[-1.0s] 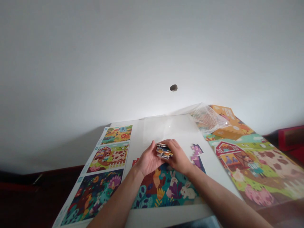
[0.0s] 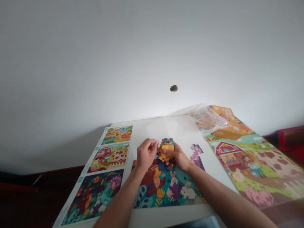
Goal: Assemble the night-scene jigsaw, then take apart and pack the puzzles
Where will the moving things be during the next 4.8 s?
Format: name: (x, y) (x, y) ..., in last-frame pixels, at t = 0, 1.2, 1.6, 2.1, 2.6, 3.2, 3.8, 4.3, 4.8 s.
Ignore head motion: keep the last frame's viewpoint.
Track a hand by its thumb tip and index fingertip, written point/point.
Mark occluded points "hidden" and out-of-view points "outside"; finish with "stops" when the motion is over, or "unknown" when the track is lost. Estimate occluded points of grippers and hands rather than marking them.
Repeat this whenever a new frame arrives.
stack of jigsaw pieces: (166, 149) (166, 144) (162, 143) (161, 142) (160, 143) (161, 143) (153, 138) stops
clear plastic bag: (161, 131) (169, 138) (168, 138) (167, 137) (167, 137) (167, 139) (159, 139) (156, 138) (153, 132)
left hand: (157, 144)/(157, 145) (172, 161)/(175, 159) (170, 160)/(173, 160) (170, 159)/(172, 162) (171, 163)/(174, 165) (170, 160)/(173, 161) (145, 138)/(145, 136) (157, 145)/(156, 155) (168, 157)/(169, 147)
right hand: (164, 149)/(163, 150) (166, 153)/(166, 135) (171, 147)/(171, 141) (168, 149)/(169, 134) (168, 144)/(165, 135) (170, 141)/(170, 143) (200, 156)/(193, 146) (198, 148)/(198, 149) (198, 168)/(194, 157)

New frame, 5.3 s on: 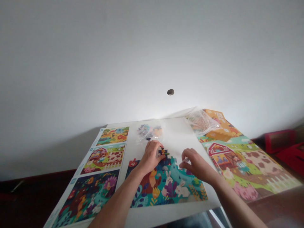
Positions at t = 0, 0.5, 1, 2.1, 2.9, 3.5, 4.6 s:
handful of jigsaw pieces: (162, 153) (160, 150) (160, 152) (160, 155) (160, 154) (164, 159) (164, 158)
left hand: (164, 155)/(163, 149) (162, 148)/(162, 144) (159, 149)/(160, 148) (165, 156)/(166, 154) (165, 155)/(166, 155) (171, 166)/(171, 153) (168, 159)/(170, 152)
right hand: (181, 165)/(184, 162) (168, 168)/(171, 161) (169, 170)/(173, 157) (171, 183)/(171, 168) (176, 173)/(176, 169) (171, 158)/(168, 154) (177, 160)/(176, 155)

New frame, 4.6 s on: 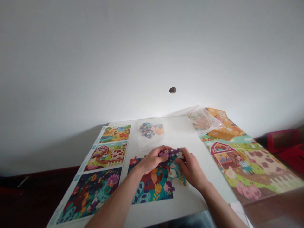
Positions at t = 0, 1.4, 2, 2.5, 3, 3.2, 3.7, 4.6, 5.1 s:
handful of jigsaw pieces: (167, 156) (170, 167) (170, 173) (172, 168) (170, 161) (172, 159) (167, 152) (170, 156) (158, 148)
left hand: (170, 157)/(173, 150) (175, 172)/(180, 159) (172, 161)/(181, 165) (174, 164)/(178, 158) (168, 171)/(175, 157) (165, 164)/(172, 151) (172, 160)/(175, 154) (168, 161)/(173, 150) (159, 141)/(161, 137)
right hand: (179, 158)/(178, 154) (185, 139)/(186, 139) (174, 142)/(174, 139) (184, 136)/(183, 137) (173, 142)/(173, 141) (175, 144)/(176, 141) (168, 145)/(169, 142) (176, 142)/(176, 138) (166, 167)/(170, 146)

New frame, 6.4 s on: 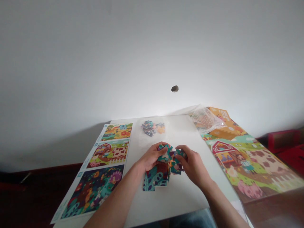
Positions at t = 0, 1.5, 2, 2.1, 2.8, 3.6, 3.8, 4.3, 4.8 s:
night-scene jigsaw puzzle: (159, 174) (157, 175) (160, 176) (160, 176) (159, 176) (156, 179) stops
handful of jigsaw pieces: (165, 152) (165, 151) (159, 147) (160, 147) (160, 147) (161, 148) (162, 149) (162, 146) (164, 152)
left hand: (168, 148)/(170, 147) (169, 149)/(169, 145) (163, 142)/(163, 140) (163, 142)/(163, 140) (163, 142)/(164, 140) (164, 142)/(164, 140) (165, 143)/(165, 141) (169, 149)/(167, 141) (170, 150)/(170, 144)
right hand: (179, 155)/(176, 151) (170, 160)/(177, 147) (166, 186)/(167, 153) (167, 188)/(168, 152) (172, 169)/(172, 159) (174, 150)/(173, 147) (171, 150)/(170, 148) (171, 151)/(172, 151) (174, 147)/(177, 149)

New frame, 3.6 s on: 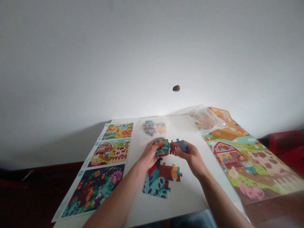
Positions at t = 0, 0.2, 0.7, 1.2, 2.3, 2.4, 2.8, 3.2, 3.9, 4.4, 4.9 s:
night-scene jigsaw puzzle: (160, 179) (160, 179) (160, 179) (160, 179) (160, 179) (160, 179) (160, 179) (160, 179) (154, 178) (167, 174) (175, 178)
handful of jigsaw pieces: (162, 148) (163, 149) (163, 146) (166, 152) (162, 147) (162, 148) (166, 151) (163, 148) (158, 143) (158, 143) (160, 146)
left hand: (165, 142)/(165, 140) (167, 143)/(166, 141) (170, 150)/(168, 141) (171, 150)/(172, 144) (166, 144)/(165, 140) (166, 144)/(165, 140) (172, 152)/(173, 147) (168, 146)/(168, 142) (160, 139)/(161, 135) (161, 140)/(161, 136) (164, 143)/(164, 139)
right hand: (176, 151)/(175, 148) (173, 151)/(172, 148) (173, 151)/(173, 151) (176, 147)/(178, 149) (167, 178)/(170, 170) (170, 173)/(170, 170) (175, 157)/(177, 162) (177, 182)/(179, 173) (152, 188)/(160, 158) (164, 195)/(167, 165) (175, 191)/(170, 164)

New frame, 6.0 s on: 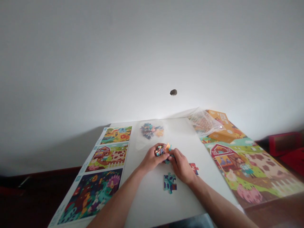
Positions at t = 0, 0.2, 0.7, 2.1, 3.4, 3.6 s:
night-scene jigsaw puzzle: (170, 182) (170, 182) (170, 182) (170, 182) (158, 141) (157, 145)
handful of jigsaw pieces: (162, 151) (165, 153) (173, 161) (166, 156) (149, 151) (149, 157)
left hand: (169, 155)/(167, 148) (171, 155)/(168, 150) (178, 170)/(177, 156) (172, 161)/(172, 154) (150, 153)/(154, 144) (149, 163)/(158, 152)
right hand: (171, 156)/(169, 157) (179, 150)/(176, 151) unknown

